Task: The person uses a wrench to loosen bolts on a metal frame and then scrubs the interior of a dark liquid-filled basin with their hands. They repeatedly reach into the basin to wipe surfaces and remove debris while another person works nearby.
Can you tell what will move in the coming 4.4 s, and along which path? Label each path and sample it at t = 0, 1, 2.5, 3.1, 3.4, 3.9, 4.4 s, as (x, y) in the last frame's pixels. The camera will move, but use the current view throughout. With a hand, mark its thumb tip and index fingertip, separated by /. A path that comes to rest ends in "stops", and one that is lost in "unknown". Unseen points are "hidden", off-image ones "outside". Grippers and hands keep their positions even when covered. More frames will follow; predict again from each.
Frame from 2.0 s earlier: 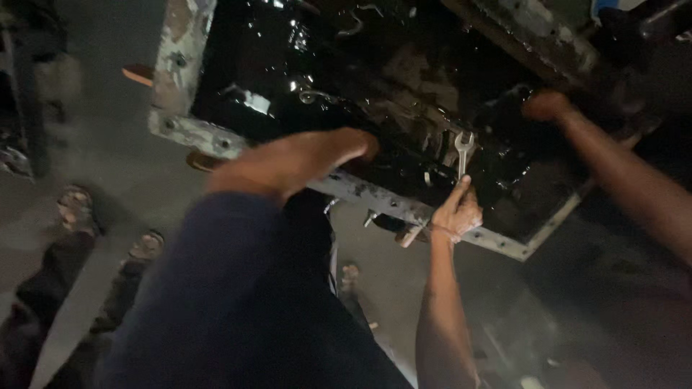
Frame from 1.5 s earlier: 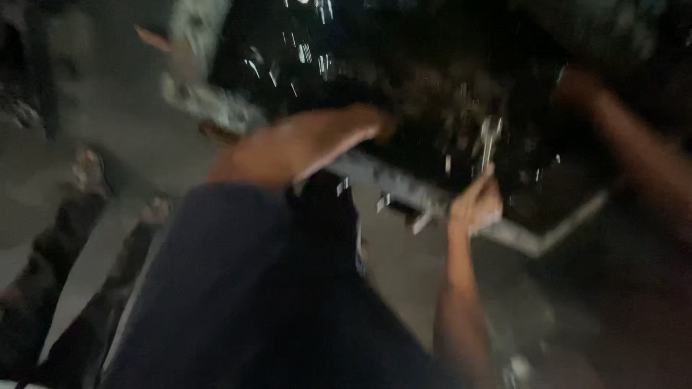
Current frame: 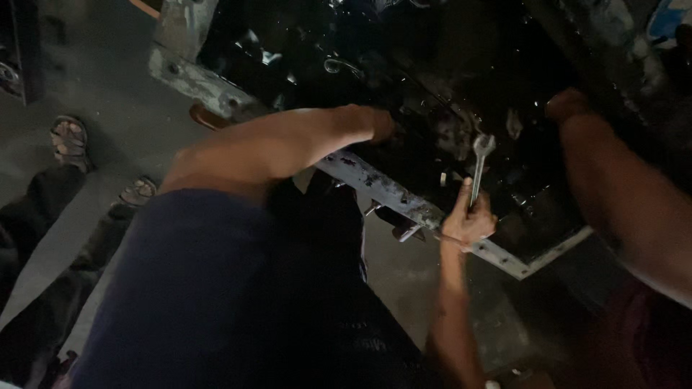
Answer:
silver open-end wrench: (478, 173) (415, 158) (415, 158) (417, 158) (457, 156) (443, 144) (445, 144)
left hand: (388, 134)/(391, 136) (411, 134)/(414, 136) (401, 132)/(405, 133) (398, 131)/(402, 132) (386, 126)/(389, 127) (359, 114)/(360, 116) (357, 116)/(358, 118)
right hand: (470, 178)/(467, 198) (411, 161)/(435, 190) (418, 165)/(442, 183) (421, 171)/(443, 189) (453, 163)/(457, 168) (439, 156)/(441, 164) (440, 158)/(442, 172)

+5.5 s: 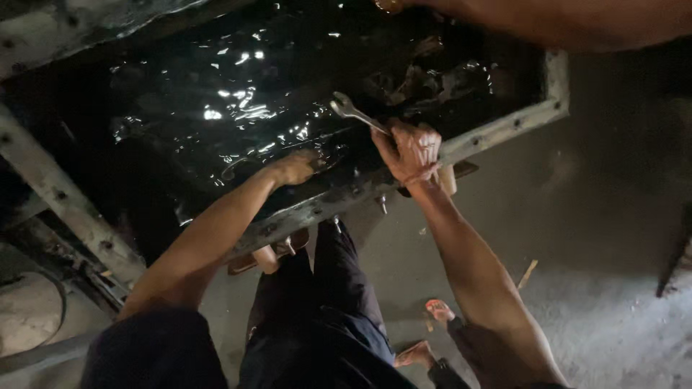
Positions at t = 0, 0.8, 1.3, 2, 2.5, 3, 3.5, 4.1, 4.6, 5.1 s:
silver open-end wrench: (367, 119) (378, 113) (382, 111) (380, 115) (382, 107) (381, 89) (389, 57) (271, 84) hidden hidden
small dark metal part: hidden hidden hidden hidden (290, 156) (223, 149) (123, 220) (66, 261) hidden hidden
left hand: (314, 169)/(326, 160) (323, 165)/(327, 164) (328, 160)/(328, 159) (329, 168)/(325, 158) (288, 164)/(293, 167) (219, 164)/(222, 156) (222, 108)/(219, 92) (55, 253)/(52, 249) unknown
right hand: (375, 132)/(393, 141) (385, 122)/(407, 140) (390, 123)/(403, 137) (387, 122)/(405, 144) (388, 117)/(406, 139) (385, 102)/(407, 117) (398, 82)/(415, 95) (276, 115)/(294, 105) unknown

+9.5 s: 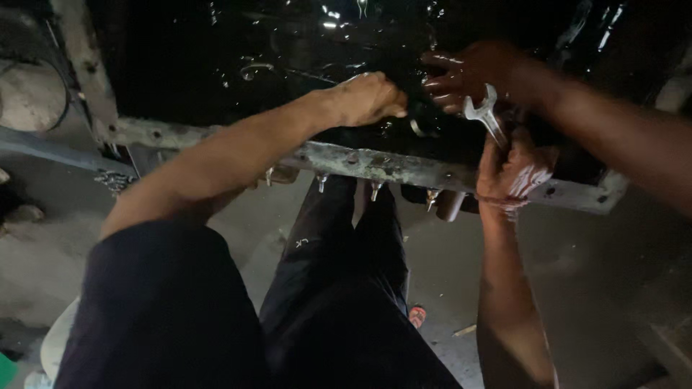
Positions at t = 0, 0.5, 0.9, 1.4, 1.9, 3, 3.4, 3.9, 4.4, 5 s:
silver open-end wrench: (493, 126) (497, 134) (484, 137) (496, 129) (553, 156) (518, 157) (532, 132) (528, 136) (536, 133) (551, 142)
left hand: (394, 123)/(392, 116) (387, 123)/(411, 86) (364, 126)/(397, 97) (398, 119)/(398, 120) (432, 109)/(416, 118) (451, 91)/(439, 105) (462, 69)/(450, 82) (491, 102)/(495, 83) (511, 81)/(523, 53) (385, 112)/(412, 90)
right hand: (491, 130)/(500, 150) (501, 138)/(510, 162) (488, 137)/(500, 167) (496, 131)/(505, 155) (560, 148)/(551, 179) (524, 149)/(523, 172) (536, 132)/(535, 160) (537, 129)/(535, 162) (538, 135)/(539, 156) (557, 134)/(556, 165)

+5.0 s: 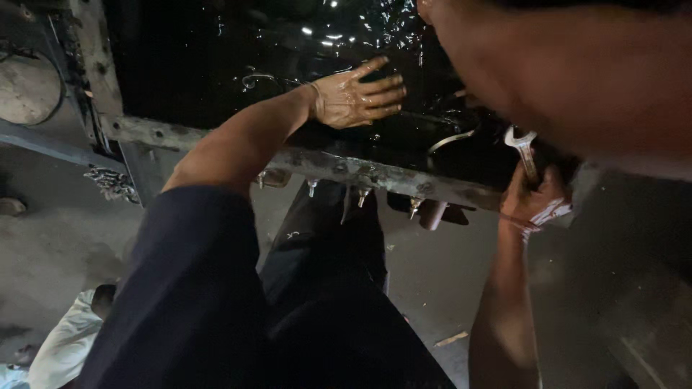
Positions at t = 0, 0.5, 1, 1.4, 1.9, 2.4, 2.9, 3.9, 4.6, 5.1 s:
silver open-end wrench: (527, 160) (499, 180) (429, 145) (444, 132) (443, 141) (443, 149) (448, 148) (446, 146) (451, 128) (436, 132)
left hand: (376, 125)/(402, 106) (400, 132)/(393, 134) (413, 128)/(411, 130) (430, 130)/(430, 130) (429, 137)/(429, 136) (427, 144)/(428, 141) (433, 144)/(430, 147) (431, 140)/(435, 138) (403, 134)/(405, 134) (411, 125)/(413, 125)
right hand: (532, 153)/(531, 181) (505, 196)/(523, 208) (443, 152)/(479, 178) (434, 142)/(468, 150) (441, 145)/(451, 151) (439, 150)/(463, 159) (442, 157)/(457, 162) (444, 150)/(472, 172) (455, 143)/(476, 145) (435, 134)/(462, 152)

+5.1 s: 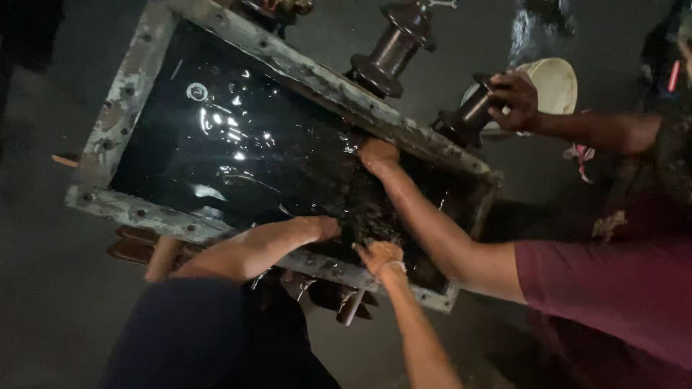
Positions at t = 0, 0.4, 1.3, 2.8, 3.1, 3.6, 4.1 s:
silver open-end wrench: (355, 244) hidden hidden (367, 236) (367, 239) (365, 238) (361, 239)
left hand: (334, 236)/(334, 236) (347, 237)/(349, 240) (343, 243)/(344, 245) (308, 229)/(305, 232) (305, 228)/(301, 231) stops
right hand: (355, 246)/(372, 262) (346, 248)/(349, 250) (335, 252)/(346, 254) (386, 247)/(386, 252) (383, 247)/(384, 250) (382, 247)/(383, 253) (379, 250)/(380, 255)

